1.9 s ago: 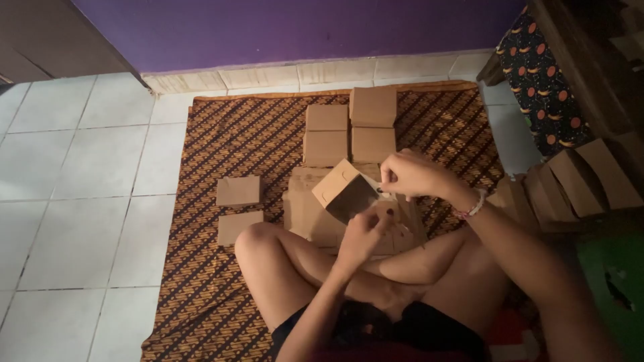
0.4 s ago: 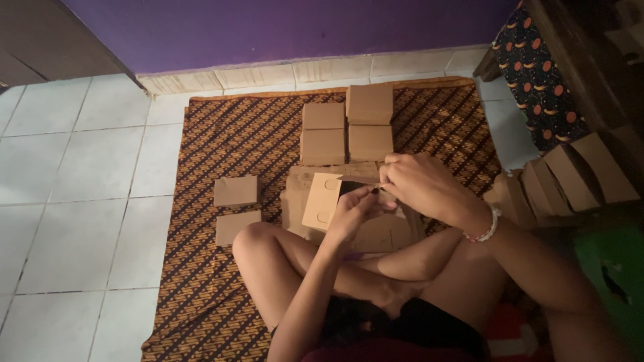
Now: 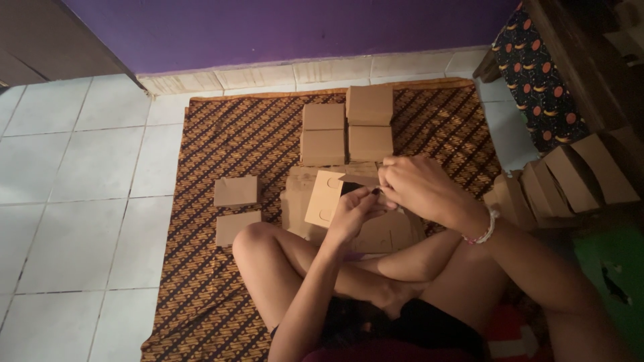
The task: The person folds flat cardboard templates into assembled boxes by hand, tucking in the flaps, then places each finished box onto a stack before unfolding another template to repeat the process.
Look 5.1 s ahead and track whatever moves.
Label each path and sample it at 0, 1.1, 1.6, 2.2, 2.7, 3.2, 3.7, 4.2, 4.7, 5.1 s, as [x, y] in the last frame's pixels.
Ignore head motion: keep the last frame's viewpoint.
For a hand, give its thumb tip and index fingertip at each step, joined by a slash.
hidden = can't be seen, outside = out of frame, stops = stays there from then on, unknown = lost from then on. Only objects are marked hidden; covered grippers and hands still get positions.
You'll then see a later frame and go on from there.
brown cardboard box: [344, 196] [344, 191] [343, 188] [342, 190] [342, 191] [341, 192] [348, 173] [335, 179] [339, 182] [335, 185]
left hand: [376, 193]/[385, 191] [376, 196]/[376, 191] [374, 198]/[373, 190] [373, 196]/[374, 192] [375, 199]/[375, 194] [367, 199]/[368, 194] [363, 184]/[358, 184] [307, 178]/[305, 180] [288, 186]/[286, 184] [276, 185]/[279, 180]
right hand: [380, 189]/[393, 191] [376, 186]/[392, 194] [383, 188]/[388, 190] [381, 185]/[384, 188] [385, 181]/[383, 190] [382, 188]/[382, 191] [373, 198]/[367, 191] [425, 165]/[413, 147] [383, 165]/[384, 134] [384, 158]/[380, 151]

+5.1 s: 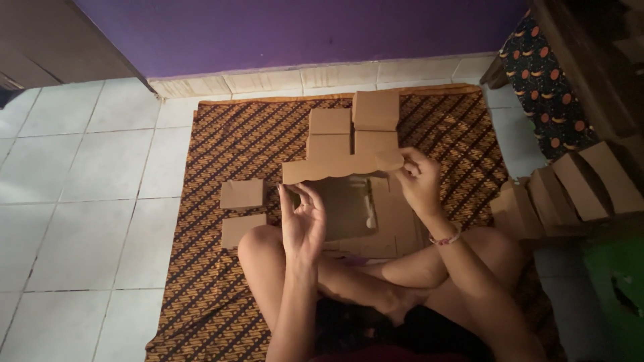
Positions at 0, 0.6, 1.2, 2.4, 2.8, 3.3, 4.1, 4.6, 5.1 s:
brown cardboard box: [340, 189] [349, 190] [360, 196] [356, 191] [354, 191] [351, 193] [340, 188] stops
left hand: [282, 189]/[284, 183] [356, 190]/[361, 183] [352, 182]/[358, 190] [360, 186]/[357, 171] [366, 190]/[364, 175] [363, 191]/[357, 179] [351, 193]/[345, 177] [362, 197]/[351, 176] [362, 202]/[349, 177]
right hand: [389, 163]/[385, 156] [391, 163]/[389, 160] [378, 171]/[380, 172] [380, 173]/[385, 172] [377, 175]/[381, 174] [374, 177]/[377, 175] [367, 186]/[369, 182] [367, 185]/[369, 182] [364, 192]/[360, 185]

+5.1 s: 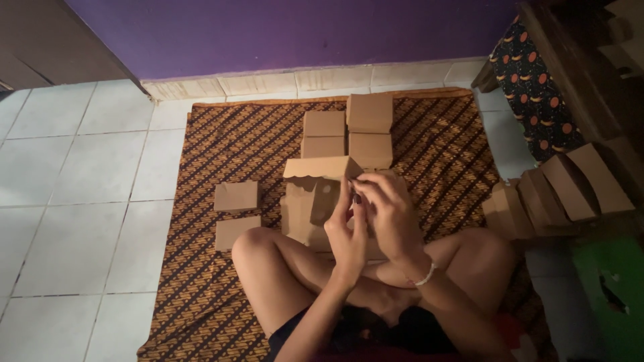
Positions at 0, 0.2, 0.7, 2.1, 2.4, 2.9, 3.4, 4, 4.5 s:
brown cardboard box: [335, 192] [333, 192] [338, 193] [359, 184] [358, 188] [359, 194] [367, 185] [352, 209] [340, 207]
left hand: [358, 204]/[345, 179] [356, 206]/[342, 179] [365, 198]/[367, 179] [297, 215]/[308, 206] [291, 198]/[306, 189] [304, 206]/[312, 200] [326, 225]/[325, 221] [312, 197]/[319, 192] [307, 199]/[321, 201]
right hand: [360, 193]/[355, 186] [358, 195]/[355, 181] [365, 197]/[371, 153] [419, 165]/[417, 170] [416, 171]/[417, 150] [416, 192]/[421, 166] [429, 168]/[429, 151] [403, 212]/[396, 193] [391, 211]/[382, 196]

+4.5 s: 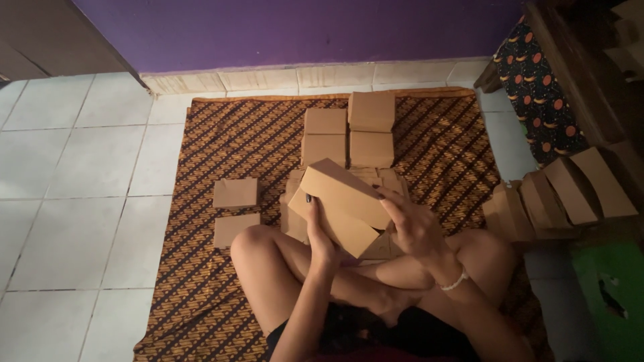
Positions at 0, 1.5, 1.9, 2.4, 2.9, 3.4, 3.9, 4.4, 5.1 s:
brown cardboard box: [340, 206] [337, 205] [347, 204] [338, 223] [350, 233] [344, 233] [344, 234] [343, 240] [350, 232]
left hand: [308, 198]/[321, 200] [293, 225]/[311, 204] [299, 229]/[324, 207] [307, 234]/[296, 185] [319, 259]/[299, 202] [319, 248]/[311, 203] [304, 243]/[306, 204] [306, 248]/[306, 205] [317, 209]/[317, 219]
right hand: [392, 211]/[383, 196] [349, 247]/[362, 218] [347, 246]/[394, 201] [370, 268]/[384, 229] [387, 227]/[393, 201] [374, 251]/[393, 217] [377, 260]/[387, 235] [379, 266]/[387, 254] [394, 225]/[401, 175]

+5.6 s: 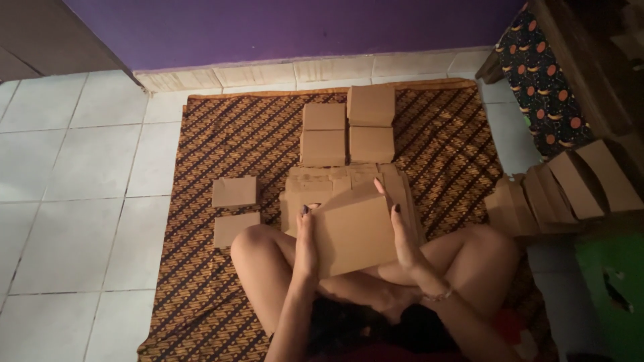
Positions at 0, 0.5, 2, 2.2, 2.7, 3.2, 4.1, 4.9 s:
brown cardboard box: [353, 232] [356, 222] [345, 162] [358, 123] [353, 105] [355, 101] [373, 137] [373, 137]
flat cardboard box template: [348, 201] [348, 201] [348, 201] [348, 201] [348, 201] [348, 201] [348, 201] [346, 214]
left hand: [306, 209]/[316, 205] [313, 201]/[303, 194] [295, 228]/[308, 218] [288, 228]/[305, 216] [295, 217]/[314, 211] [293, 214]/[315, 209] [290, 219]/[311, 212] [295, 236]/[308, 224]
right hand: [392, 203]/[378, 178] [400, 198]/[396, 174] [391, 203]/[390, 195] [407, 163]/[406, 159] [390, 138]/[392, 136] [391, 137]/[391, 136] [379, 222]/[401, 204] [397, 221]/[401, 219]

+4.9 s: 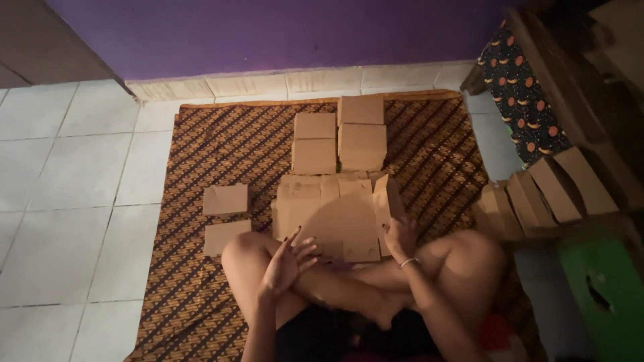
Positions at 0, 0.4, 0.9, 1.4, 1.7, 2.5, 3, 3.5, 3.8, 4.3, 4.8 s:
flat cardboard box template: [337, 218] [336, 213] [361, 188] [346, 204] [332, 214] [346, 210] [361, 200] [362, 186] [361, 175] [358, 181] [357, 182]
left hand: [286, 240]/[300, 229] [289, 237]/[300, 226] [295, 239]/[300, 231] [339, 232]/[322, 203] [338, 234]/[320, 203] [308, 221]/[329, 193] [316, 172]/[309, 190] [331, 174]/[328, 168] [341, 175]/[345, 163] [358, 179]/[357, 167] [360, 181]/[353, 169]
right hand: [387, 227]/[391, 226] [388, 220]/[386, 210] [409, 207]/[407, 196] [361, 246]/[357, 224] [337, 273]/[329, 251] [394, 186]/[388, 177] [391, 173]/[389, 171] [394, 162]/[394, 165] [402, 149]/[403, 150] [382, 165]/[387, 164] [381, 172]/[384, 170]

